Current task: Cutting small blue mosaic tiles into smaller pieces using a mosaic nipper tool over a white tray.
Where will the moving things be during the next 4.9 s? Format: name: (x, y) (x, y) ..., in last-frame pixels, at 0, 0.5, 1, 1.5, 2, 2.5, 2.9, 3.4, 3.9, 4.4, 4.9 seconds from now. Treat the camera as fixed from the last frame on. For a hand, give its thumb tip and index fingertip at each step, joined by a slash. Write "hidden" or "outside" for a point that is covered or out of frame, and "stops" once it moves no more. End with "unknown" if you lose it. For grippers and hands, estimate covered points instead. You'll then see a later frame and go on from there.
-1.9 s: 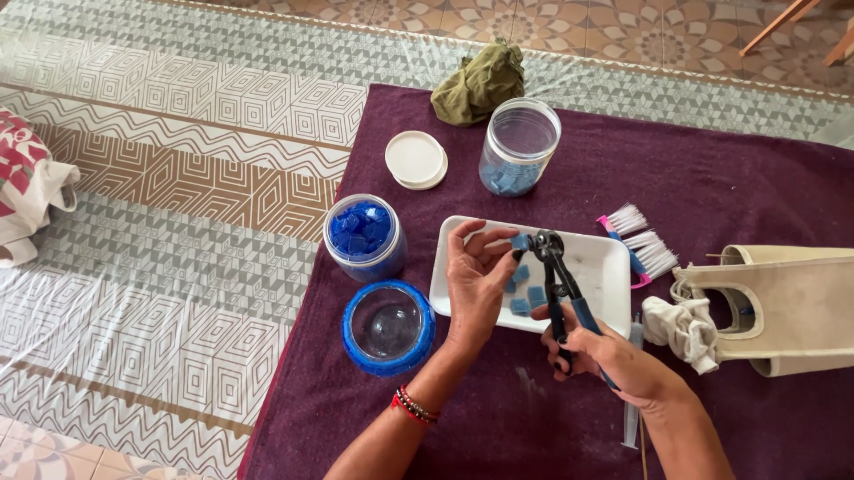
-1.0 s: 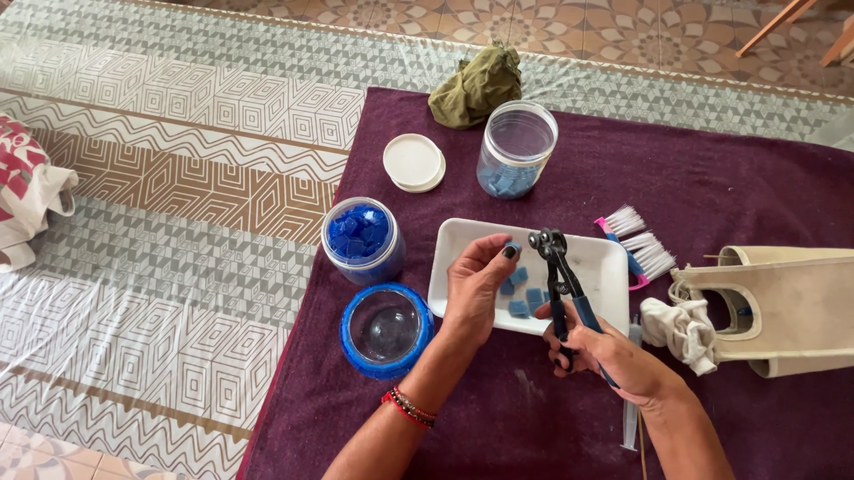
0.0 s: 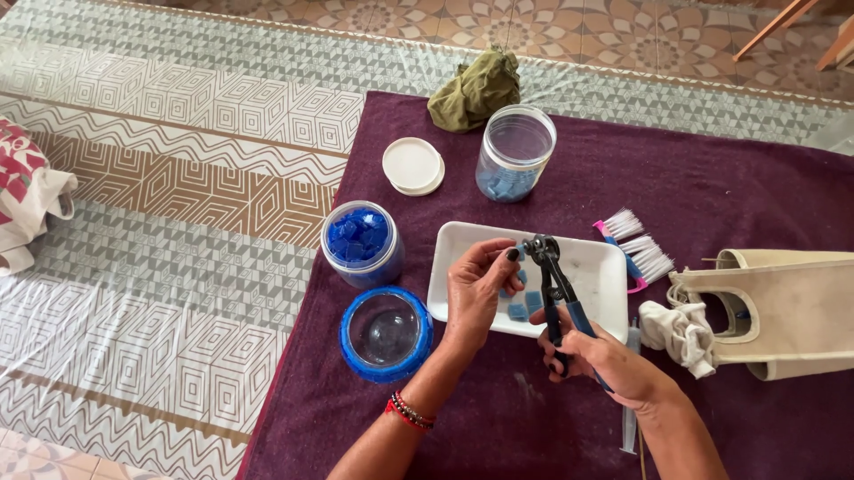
black mosaic nipper with blue handles: (558, 291) (557, 291) (551, 295) (550, 295) (551, 295) (548, 295) (530, 297) (529, 297) (545, 295) (573, 280) (580, 277)
small blue mosaic tile: (520, 249) (526, 250) (522, 252) (517, 254) (515, 254) (511, 254) (499, 260) (498, 259) (487, 263) (499, 263) (499, 263)
left hand: (512, 251)/(515, 245) (521, 259)/(523, 243) (525, 262)/(523, 246) (520, 262)/(520, 246) (517, 260)/(518, 248) (511, 266)/(509, 229) (486, 247)/(510, 244) (485, 245)/(509, 242) (479, 245)/(504, 235) (471, 251)/(494, 228) (494, 281)/(512, 264)
right hand: (559, 341)/(532, 328) (558, 341)/(531, 329) (553, 344)/(525, 332) (557, 349)/(530, 336) (557, 345)/(533, 336) (554, 347)/(543, 345) (534, 354)/(525, 351) (530, 353)/(529, 351) (553, 334)/(531, 339) (573, 326)/(551, 323) (582, 332)/(557, 318)

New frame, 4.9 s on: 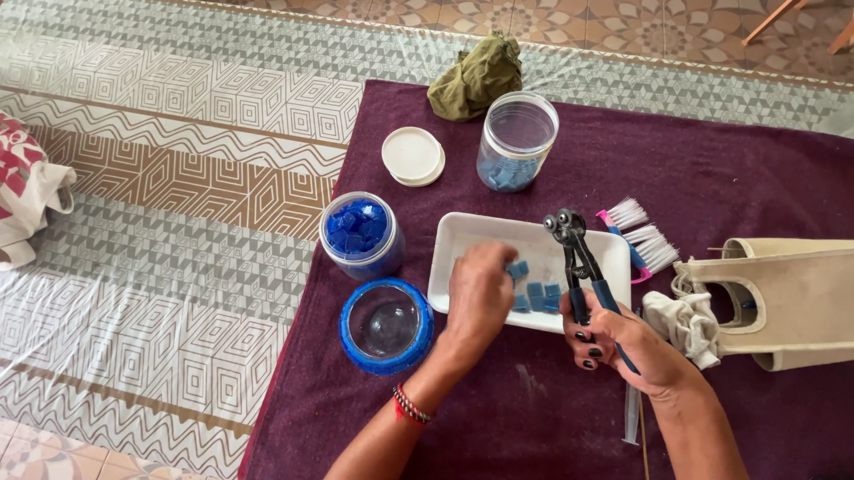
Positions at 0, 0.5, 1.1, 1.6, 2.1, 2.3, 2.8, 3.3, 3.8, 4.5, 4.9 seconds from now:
black mosaic nipper with blue handles: (582, 268) (578, 268) (576, 268) (570, 271) (564, 275) (554, 282) (551, 285) (549, 284) (549, 285) (520, 293) (521, 292)
small blue mosaic tile: (519, 269) (519, 269) (524, 249) (522, 242) (519, 239) (516, 238) (516, 242) (517, 243) (518, 243) (491, 254) (491, 252)
left hand: (495, 273)/(512, 255) (498, 281)/(506, 282) (511, 252)/(519, 233) (523, 254)/(520, 231) (521, 251)/(511, 237) (517, 249)/(510, 232) (518, 251)/(515, 234) (519, 252)/(514, 235) (519, 252)/(515, 236) (479, 236)/(510, 229) (480, 234)/(506, 227)
right hand: (584, 324)/(558, 310) (581, 322)/(556, 310) (580, 324)/(554, 307) (576, 327)/(554, 316) (571, 332)/(549, 324) (566, 338)/(536, 325) (560, 340)/(530, 325) (556, 335)/(531, 326) (556, 335)/(540, 333) (523, 350)/(522, 344) (523, 347)/(526, 343)

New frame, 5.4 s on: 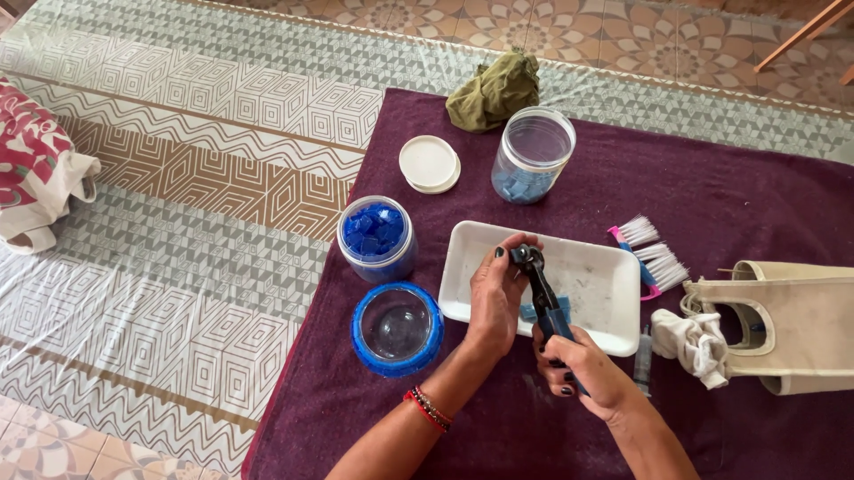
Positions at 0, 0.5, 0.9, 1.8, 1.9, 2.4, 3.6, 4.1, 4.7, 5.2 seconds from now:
black mosaic nipper with blue handles: (544, 297) (547, 296) (549, 299) (667, 269) (668, 268) (629, 281) (639, 270) (617, 273) stops
small blue mosaic tile: (515, 255) (519, 249) (515, 246) (587, 295) (587, 296) (588, 296) hidden hidden hidden hidden
small blue mosaic tile: (544, 301) (544, 301) (544, 301) (544, 301) (544, 301) (544, 301) (544, 301) (544, 301) (548, 299) (562, 277)
left hand: (504, 251)/(527, 239) (520, 253)/(534, 239) (508, 246)/(519, 232) (588, 303)/(597, 282) (587, 302)/(594, 282) (583, 304)/(592, 287) (550, 276)/(555, 266) (521, 279)/(514, 278) (546, 303)/(545, 295) (565, 285)/(561, 275)
right hand: (541, 354)/(549, 354) (545, 352)/(533, 344) (554, 352)/(536, 349) (588, 301)/(611, 296) (589, 300)/(615, 296) (599, 304)/(616, 296) (578, 302)/(597, 295) (577, 308)/(587, 300) (586, 306)/(597, 292) (579, 310)/(588, 293)

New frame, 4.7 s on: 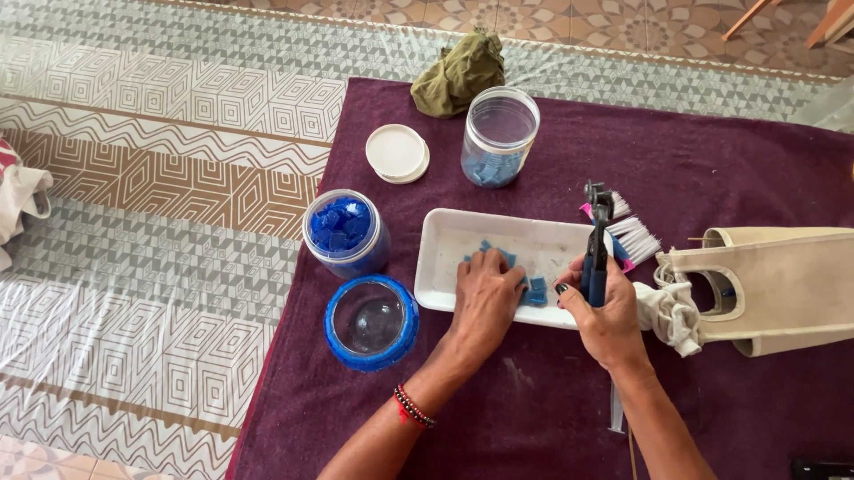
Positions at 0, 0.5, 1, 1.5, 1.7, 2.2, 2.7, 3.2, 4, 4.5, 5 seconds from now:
black mosaic nipper with blue handles: (596, 245) (590, 245) (585, 244) (606, 241) (618, 239) (571, 258) (536, 276) (534, 278) (533, 279) (515, 288) (516, 287)
small blue mosaic tile: (523, 281) (532, 259) (522, 253) (550, 281) (551, 280) (512, 233) (501, 230) (503, 235) (502, 235) (484, 246) (484, 246)
left hand: (522, 286)/(521, 278) (537, 267)/(532, 257) (526, 266)/(494, 205) (546, 287)/(540, 235) (542, 292)/(543, 250) (508, 250)/(506, 229) (497, 243)/(496, 222) (501, 246)/(502, 225) (502, 247)/(503, 223) (471, 232)/(496, 225) (473, 233)/(496, 230)
right hand: (560, 286)/(570, 271) (553, 290)/(561, 273) (550, 292)/(553, 278) (551, 286)/(569, 276) (557, 282)/(578, 274) (556, 307)/(540, 290) (536, 328)/(514, 321) (533, 328)/(515, 323) (531, 327)/(522, 321) (508, 335)/(513, 332) (510, 335)/(515, 333)

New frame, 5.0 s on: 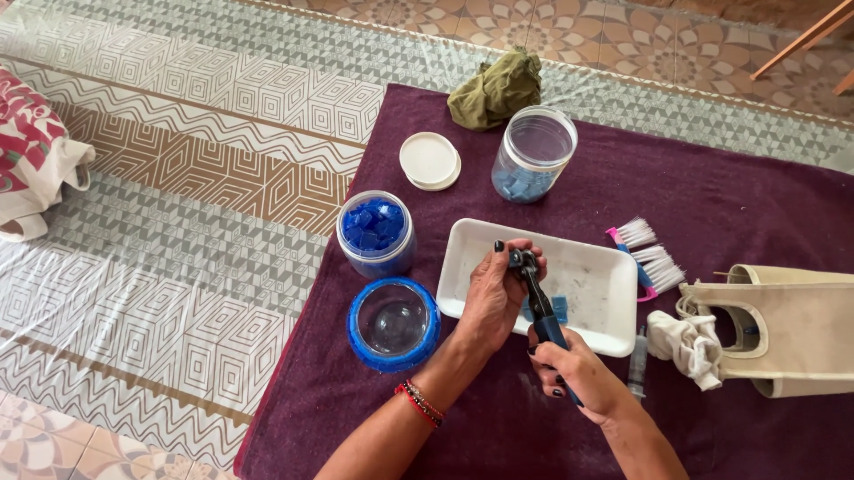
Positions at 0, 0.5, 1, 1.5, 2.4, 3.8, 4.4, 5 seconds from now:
black mosaic nipper with blue handles: (540, 303) (539, 303) (539, 303) (537, 303) (601, 280) (617, 275) (586, 283) (576, 289)
small blue mosaic tile: (544, 316) (544, 316) (544, 316) (544, 316) (544, 316) hidden (547, 254) (532, 247)
left hand: (504, 245)/(526, 244) (503, 245)/(527, 245) (501, 245)/(526, 244) (501, 245)/(524, 242) (481, 240)/(502, 219) (551, 301)/(548, 300) (548, 271)/(546, 256) (530, 259)/(497, 219)
right hand: (531, 350)/(536, 349) (530, 351)/(539, 350) (529, 349)/(536, 349) (529, 352)/(535, 349) (593, 345)/(575, 329) (600, 336)/(580, 313) (580, 336)/(562, 320) (578, 344)/(559, 331)

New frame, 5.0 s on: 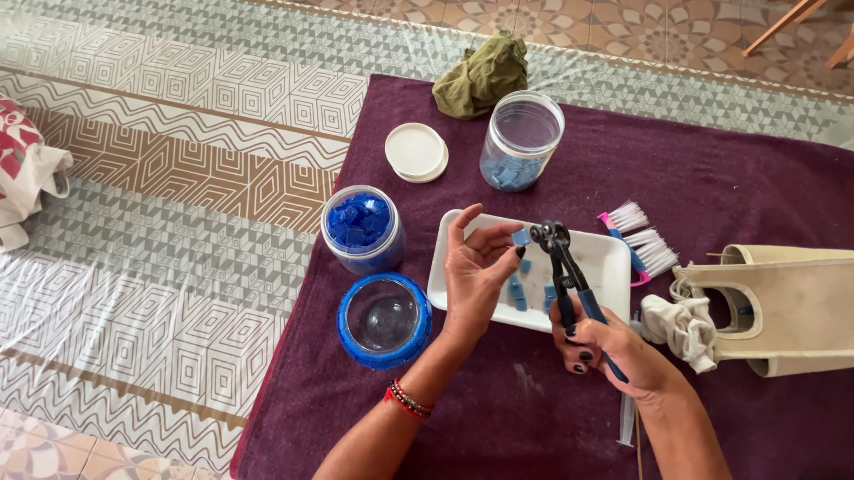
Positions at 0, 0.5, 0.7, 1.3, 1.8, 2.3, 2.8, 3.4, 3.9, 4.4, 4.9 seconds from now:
left hand: (519, 249)/(484, 210) (520, 250)/(488, 214) (521, 251)/(493, 218) (515, 245)/(512, 237) (516, 246)/(494, 229) (515, 247)/(509, 236) (521, 245)/(522, 224) (531, 254)/(529, 229) (523, 249)/(522, 231) stops

